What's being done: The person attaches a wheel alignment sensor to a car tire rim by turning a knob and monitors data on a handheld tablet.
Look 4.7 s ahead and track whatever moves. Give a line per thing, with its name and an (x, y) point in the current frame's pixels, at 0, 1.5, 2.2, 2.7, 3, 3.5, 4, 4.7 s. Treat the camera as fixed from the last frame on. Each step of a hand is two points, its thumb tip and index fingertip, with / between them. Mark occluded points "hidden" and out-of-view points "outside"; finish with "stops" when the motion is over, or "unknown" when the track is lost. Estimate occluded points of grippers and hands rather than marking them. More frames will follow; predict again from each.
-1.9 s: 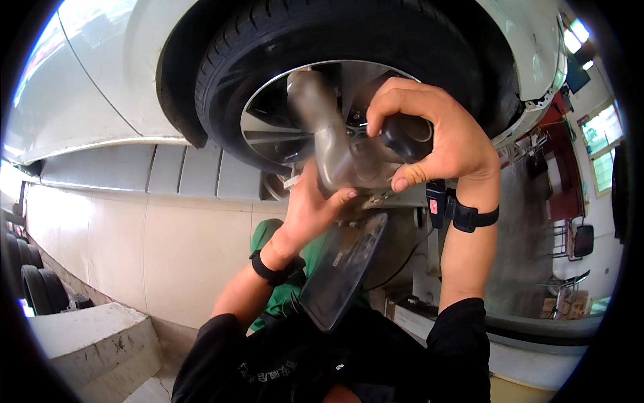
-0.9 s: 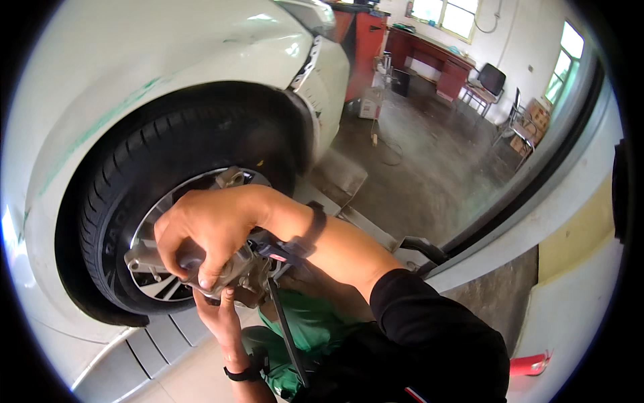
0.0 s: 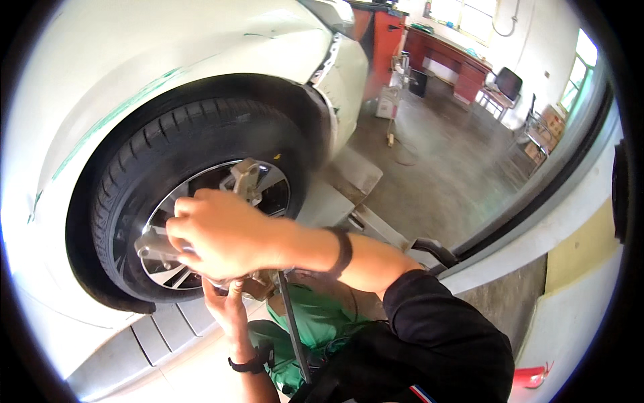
right hand: (192, 259)/(190, 242) (198, 250)/(195, 223) (208, 257)/(194, 246) (218, 260)/(204, 252) (182, 258)/(190, 229) (191, 248)/(190, 224) (193, 257)/(191, 219) (211, 257)/(194, 246)

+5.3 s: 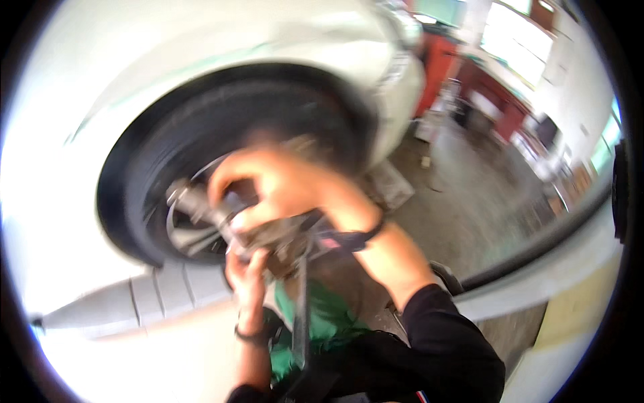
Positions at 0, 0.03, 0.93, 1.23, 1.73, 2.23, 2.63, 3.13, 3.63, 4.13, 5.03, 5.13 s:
metal wheel alignment clamp with black knob and target plate: (267, 232) (267, 233) (256, 241) (258, 242) (257, 247) (250, 249) (252, 243) (236, 264) (284, 241) (309, 225) (255, 240) (256, 240)
left hand: (261, 250)/(246, 236) (265, 250)/(250, 237) (266, 254)/(248, 239) (270, 250)/(246, 235) (267, 247)/(245, 232) (273, 246)/(238, 229) (280, 246)/(242, 227) (244, 301)/(252, 298) (264, 271)/(266, 263) (262, 269)/(267, 257) (254, 279)/(264, 271) (254, 274)/(263, 266)
right hand: (238, 226)/(222, 197) (237, 221)/(221, 186) (230, 219)/(220, 191) (237, 208)/(235, 185) (227, 200)/(239, 175) (226, 198)/(234, 187) (227, 182)/(239, 179) (220, 189)/(224, 186) (228, 177)/(242, 180) (251, 210)/(239, 171) (219, 222)/(213, 215) (214, 222)/(208, 211)

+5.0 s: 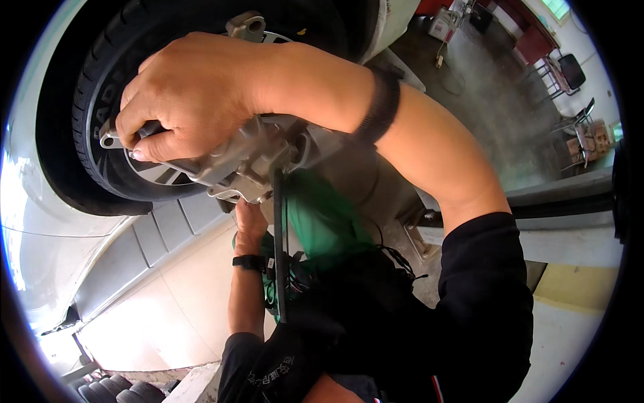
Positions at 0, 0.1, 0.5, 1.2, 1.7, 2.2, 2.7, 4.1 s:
metal wheel alignment clamp with black knob and target plate: (233, 153) (234, 153) (219, 149) (213, 156) (224, 158) (227, 165) (225, 142) (217, 151)
left hand: (249, 194)/(260, 184) (248, 188)/(257, 178) (250, 184)/(265, 178) (248, 190)/(264, 183) (225, 202)/(232, 196) (214, 168)/(180, 157) (237, 165)/(172, 146) (236, 152)/(175, 145)
right hand: (145, 153)/(144, 144) (148, 153)/(144, 140) (275, 113)/(272, 63) (262, 114)/(256, 78) (180, 113)/(162, 75) (163, 127)/(173, 120) outside (148, 133)/(153, 119)

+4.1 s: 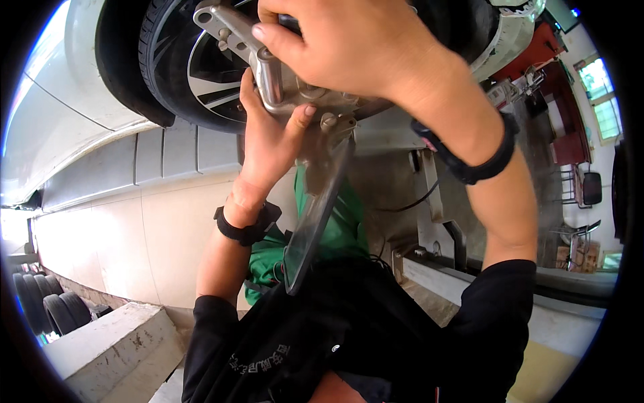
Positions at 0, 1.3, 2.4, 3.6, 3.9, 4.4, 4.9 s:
metal wheel alignment clamp with black knob and target plate: (312, 96) (321, 100) (297, 97) (312, 99) (313, 93) (317, 94) (311, 95)
left hand: (315, 108)/(250, 70) (313, 108)/(257, 71) (285, 102)/(257, 78) (313, 113)/(260, 72) (313, 113)/(256, 74) (318, 112)/(258, 71) (310, 113)/(257, 74)
right hand: (280, 31)/(289, 22) (278, 33)/(296, 31) (385, 69)/(389, 59) (329, 215)/(336, 231) (349, 166)/(345, 194) (372, 151)/(370, 183) (364, 177)/(360, 211)

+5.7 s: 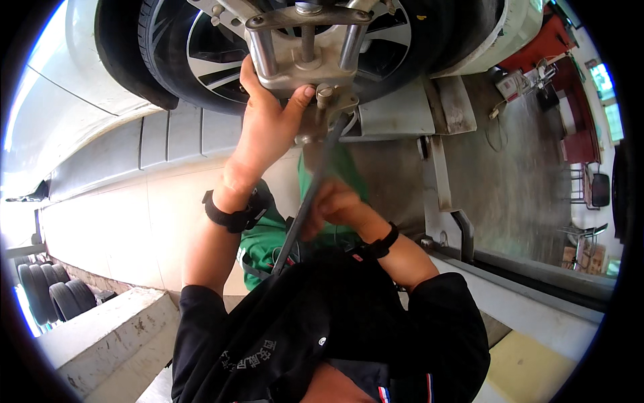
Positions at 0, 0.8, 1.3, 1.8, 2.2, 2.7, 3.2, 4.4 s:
metal wheel alignment clamp with black knob and target plate: (307, 71) (317, 71) (317, 73) (320, 88) (321, 76) (321, 81) (309, 102) (279, 109)
left hand: (306, 91)/(253, 53) (307, 93)/(260, 58) (311, 93)/(257, 56) (314, 102)/(250, 61) (316, 96)/(259, 56) (316, 98)/(260, 56) (216, 174)/(222, 165) outside
right hand: (326, 208)/(317, 224) (443, 160)/(434, 181) (262, 16)/(267, 6) outside (285, 19)/(276, 2) outside (285, 13)/(273, 3) unknown

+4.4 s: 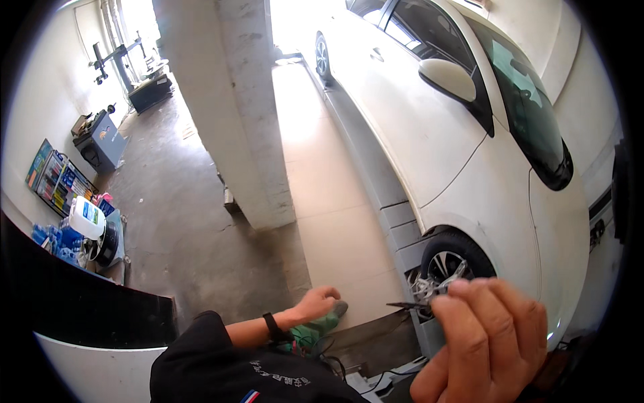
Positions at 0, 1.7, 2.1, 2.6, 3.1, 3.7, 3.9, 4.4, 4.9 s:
left hand: (330, 298)/(337, 296) (211, 360)/(214, 365) outside outside outside outside outside outside outside
right hand: (469, 320)/(451, 282) outside unknown

